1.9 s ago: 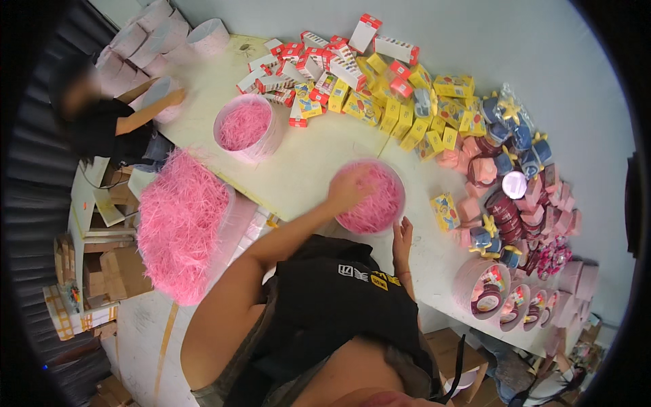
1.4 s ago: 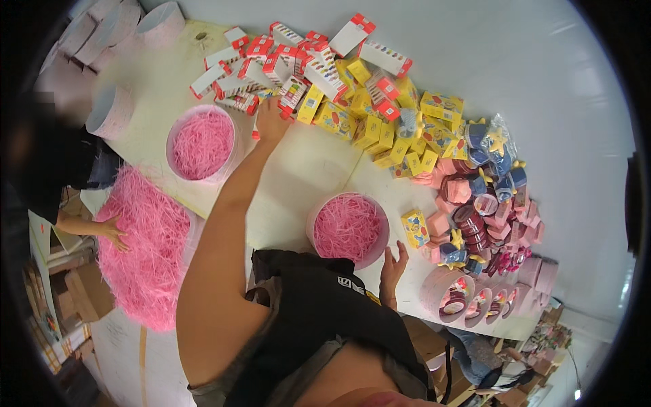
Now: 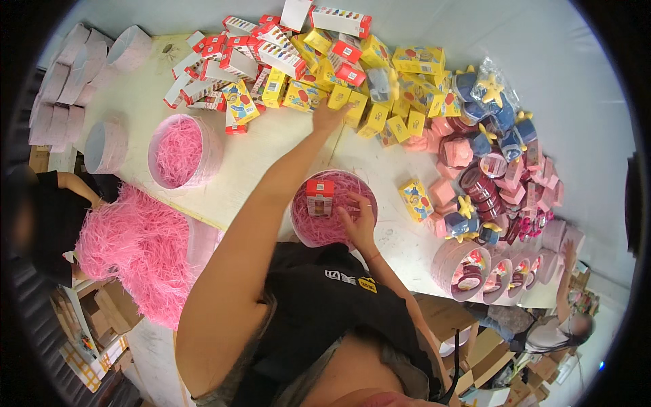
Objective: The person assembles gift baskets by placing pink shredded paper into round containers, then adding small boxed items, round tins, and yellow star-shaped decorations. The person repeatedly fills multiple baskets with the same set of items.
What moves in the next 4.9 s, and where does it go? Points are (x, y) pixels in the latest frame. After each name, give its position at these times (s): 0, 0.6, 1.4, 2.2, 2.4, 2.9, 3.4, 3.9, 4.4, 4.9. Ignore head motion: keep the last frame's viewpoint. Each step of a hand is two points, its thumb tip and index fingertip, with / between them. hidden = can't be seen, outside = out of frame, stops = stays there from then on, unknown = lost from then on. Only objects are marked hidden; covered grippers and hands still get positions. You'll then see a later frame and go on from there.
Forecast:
red and white carton: (319, 196) (319, 196) (323, 195) (327, 196) (329, 176) (329, 175) (337, 181) stops
yellow cartoon carton: (339, 99) (357, 199) (364, 207) (352, 205) (356, 203) (357, 190) (363, 190) stops
pink faceted candy box: (441, 191) (441, 191) (441, 191) (441, 191) (441, 191) (446, 181) (334, 210) (321, 213) (317, 215) (347, 221)
round maroon Costa tin: hidden hidden hidden hidden hidden hidden hidden (501, 225) (492, 211) (485, 220)
left hand: (345, 104)/(327, 97) (353, 173)/(360, 164) (316, 203)/(325, 183) (324, 198)/(335, 179) (343, 213)/(358, 186) (347, 203)/(359, 175) (331, 217)/(334, 195) (314, 210)/(316, 201) (308, 214)/(309, 204) (359, 228)/(365, 202)
right hand: (338, 210)/(349, 194) (372, 202)/(377, 175) (379, 203)/(381, 184) (360, 210)/(362, 195) (379, 201)/(390, 185) (453, 187)/(456, 178) (363, 202)/(357, 197) (477, 218)/(488, 217) (476, 213)/(498, 200) (500, 236)/(481, 223)

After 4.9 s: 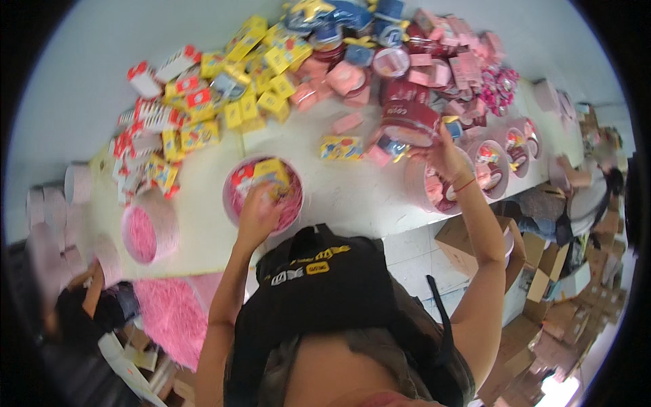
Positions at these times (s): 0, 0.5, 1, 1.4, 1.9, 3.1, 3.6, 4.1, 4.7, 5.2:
round pink gift basket: (263, 194) (263, 194) (263, 194) (263, 194) (263, 194) (263, 194) (273, 201) (327, 209) (405, 199) (434, 186)
pink faceted candy box: (267, 209) (259, 229) (270, 215) (266, 215) (263, 215) (249, 214) (418, 196) stops
round maroon Costa tin: (410, 120) (278, 201) (277, 190) (283, 198) (286, 203) (288, 207) (442, 200) stops
round pink gift basket: (437, 180) (437, 180) (437, 180) (437, 180) (437, 180) (437, 180) (437, 180) (448, 183) (464, 175) (481, 164)
left hand: (284, 208)/(272, 183) (267, 189)/(261, 175) (270, 213)/(258, 191) (265, 217)/(261, 194) (264, 219)/(263, 196) (281, 203)/(274, 192) (239, 218)/(233, 209) (292, 224)/(285, 213) (371, 204)/(364, 194) (352, 184)/(330, 164)
right hand: (440, 124)/(415, 126) (303, 177)/(299, 152) (290, 184)/(273, 161) (291, 190)/(269, 177) (291, 194)/(274, 191) (295, 202)/(297, 192) (322, 196)/(324, 184) (432, 200)/(424, 193) (451, 198)/(447, 195) (477, 194)/(472, 191)

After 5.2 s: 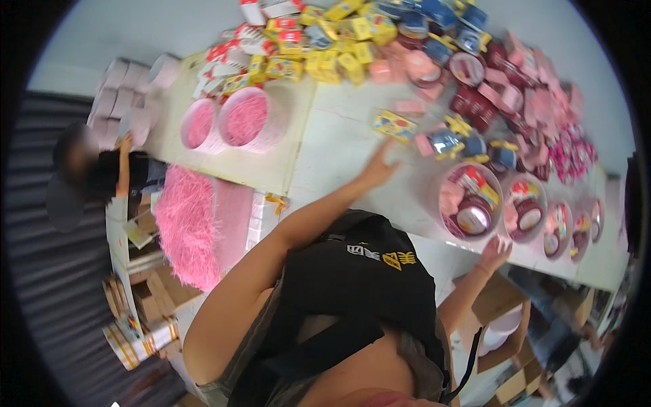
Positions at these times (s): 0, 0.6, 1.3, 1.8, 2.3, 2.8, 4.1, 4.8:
round pink gift basket: (251, 119) (325, 151) (337, 152) (326, 145) stops
yellow cartoon carton: (237, 83) (237, 83) (248, 95) (303, 123) (334, 124) (339, 131) (337, 129) (337, 126)
red and white carton: hidden (226, 93) (226, 93) (226, 93) (235, 95) (237, 108) (311, 124) (319, 129)
left hand: (386, 162)/(374, 136) (311, 123)/(304, 108) (246, 102)/(239, 88) (301, 143)/(292, 113) (247, 108)/(243, 96) (255, 116)/(254, 101) (314, 131)/(323, 113) (317, 134)/(323, 117)
right hand: (506, 239)/(504, 235) (356, 156)/(375, 149) (377, 146)/(391, 137) (314, 127)/(327, 108) (344, 131)/(352, 113) (355, 143)/(358, 125) (354, 145)/(351, 127) (354, 144)/(352, 131)

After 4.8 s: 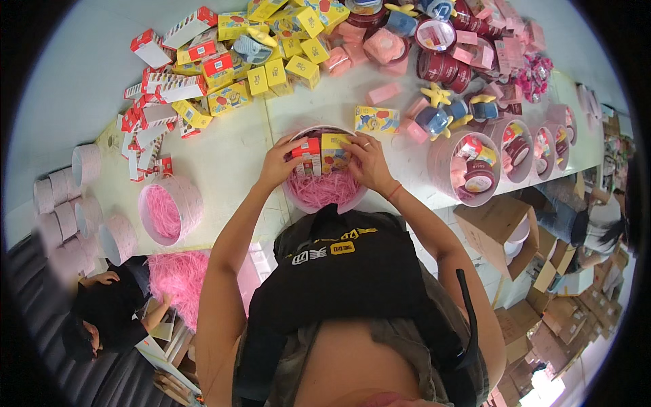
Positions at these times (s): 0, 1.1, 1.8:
pink faceted candy box: (337, 61) (328, 165) (310, 186)
left hand: (303, 159)/(302, 138) (302, 155)/(301, 134) (307, 193)/(306, 173)
right hand: (352, 157)/(345, 145) (341, 166)/(341, 149) (366, 146)/(368, 131)

